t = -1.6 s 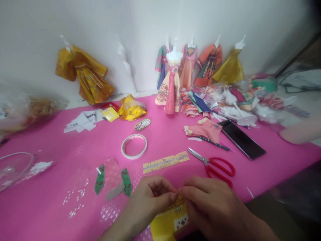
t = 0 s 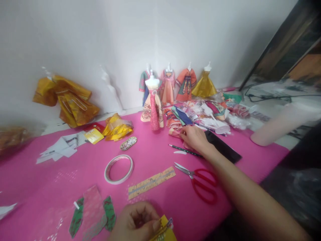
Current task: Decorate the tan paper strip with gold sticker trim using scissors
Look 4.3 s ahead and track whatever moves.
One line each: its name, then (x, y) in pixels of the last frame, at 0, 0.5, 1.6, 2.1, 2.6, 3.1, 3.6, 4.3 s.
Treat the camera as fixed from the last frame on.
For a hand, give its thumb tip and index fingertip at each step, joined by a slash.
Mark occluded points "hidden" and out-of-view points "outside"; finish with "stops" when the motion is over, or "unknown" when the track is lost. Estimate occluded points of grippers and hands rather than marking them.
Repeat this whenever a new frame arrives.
yellow card of gold sticker trim: (165, 231) (165, 236) outside outside outside stops
pink pen tool: hidden (205, 136) (187, 195) (181, 189) (180, 197) (180, 198) (180, 191) (181, 195)
pink paper doll top: (181, 132) (183, 140) stops
left hand: (161, 220)/(153, 230) (163, 222)/(154, 231) (157, 214)/(150, 224) (156, 214)/(149, 225) (157, 217)/(152, 225) (158, 215)/(150, 226) stops
right hand: (180, 137)/(182, 133) (198, 146)/(200, 143) (170, 196)/(165, 189) (165, 208)/(162, 207) (163, 212)/(158, 213) (162, 212)/(158, 215) (164, 210)/(158, 211) (165, 210)/(160, 212)

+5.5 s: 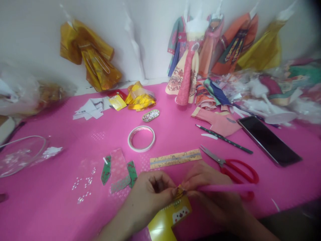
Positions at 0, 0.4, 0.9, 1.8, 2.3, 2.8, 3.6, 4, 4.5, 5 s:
yellow card of gold sticker trim: (171, 214) (169, 210) (171, 206) (171, 207) (170, 207) (148, 182) (163, 211) (162, 216) stops
red-handled scissors: (227, 166) (227, 166) (227, 166) (227, 166) (227, 166) (228, 170) (231, 207) (214, 209) stops
pink pen tool: (222, 188) (242, 197) (283, 152) (235, 135) (229, 135) stops
left hand: (183, 190)/(174, 197) (179, 187)/(169, 195) (183, 188)/(173, 196) (183, 189)/(174, 196) (179, 186)/(172, 192) (147, 157)/(144, 157) (176, 191)/(174, 193) (177, 197)/(175, 202) stops
right hand: (190, 191)/(187, 193) (203, 182)/(197, 182) (260, 142)/(250, 128) (224, 134)/(220, 134) (228, 140)/(224, 140) (231, 175)/(228, 165) (230, 218)/(221, 193) (222, 216)/(202, 200) (225, 214)/(206, 202) (226, 215)/(206, 203)

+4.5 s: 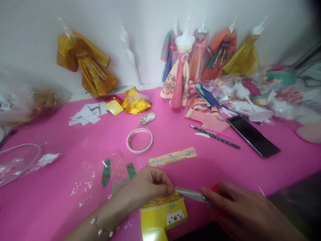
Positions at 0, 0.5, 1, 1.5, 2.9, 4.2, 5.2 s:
yellow card of gold sticker trim: (162, 213) (162, 213) (162, 213) (162, 212) (173, 193) stops
red-handled scissors: (209, 199) (208, 199) (208, 198) hidden (204, 168) (196, 158) (193, 160)
tan patterned paper strip: (173, 157) (173, 157) (173, 157) (173, 157) (172, 156) (165, 158) (164, 158)
left hand: (175, 192)/(174, 196) (173, 193)/(173, 196) (174, 192)/(173, 196) (175, 192)/(172, 195) (182, 192)/(178, 183) (183, 200)/(177, 179) (183, 200)/(175, 181)

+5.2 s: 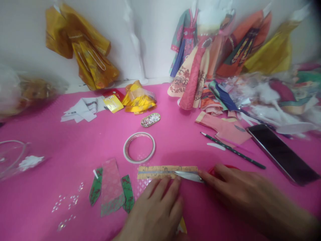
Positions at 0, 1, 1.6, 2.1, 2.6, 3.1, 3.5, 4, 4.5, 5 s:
yellow card of gold sticker trim: (182, 226) (182, 226) (182, 226) (182, 226) (182, 226) (182, 226) (182, 226) (182, 226) outside (169, 237)
red-handled scissors: (205, 179) (204, 179) (209, 173) (195, 162) (194, 153) (197, 153) stops
left hand: (189, 231)/(180, 200) (188, 229)/(181, 199) (188, 231)/(181, 198) (189, 235)/(180, 198) (189, 233)/(181, 198) (174, 211)/(172, 200) (172, 203)/(168, 201) (157, 193)/(157, 203) (162, 210)/(158, 212) (161, 220)/(159, 214)
right hand: (229, 186)/(200, 175) (229, 187)/(201, 177) (221, 183)/(211, 179) (202, 168)/(192, 154) (197, 158)/(192, 147) (199, 157)/(195, 145) stops

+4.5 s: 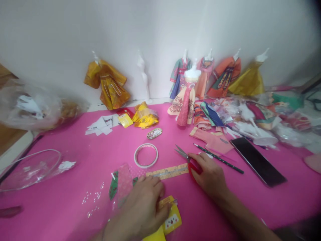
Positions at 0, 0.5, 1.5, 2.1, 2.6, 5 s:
yellow card of gold sticker trim: (168, 220) (169, 218) (172, 219) (172, 221) (175, 223) hidden
red-handled scissors: (191, 161) (190, 161) (192, 183) (188, 185) (190, 183) (191, 162)
left hand: (164, 203)/(161, 204) (163, 210)/(162, 206) (181, 217)/(167, 203) (183, 214)/(171, 209) (187, 213)/(172, 212) unknown
right hand: (193, 164)/(188, 155) (193, 164)/(188, 155) (190, 205)/(181, 184) (186, 208)/(178, 188) (189, 207)/(178, 185) (184, 170)/(185, 160)

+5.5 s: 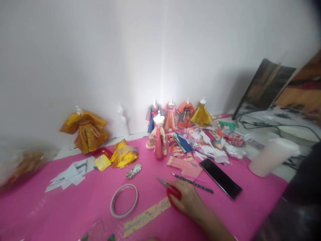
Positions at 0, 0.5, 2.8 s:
red-handled scissors: (171, 189) (165, 183) (172, 192)
right hand: (171, 194)/(167, 187) (163, 189)/(163, 180) outside

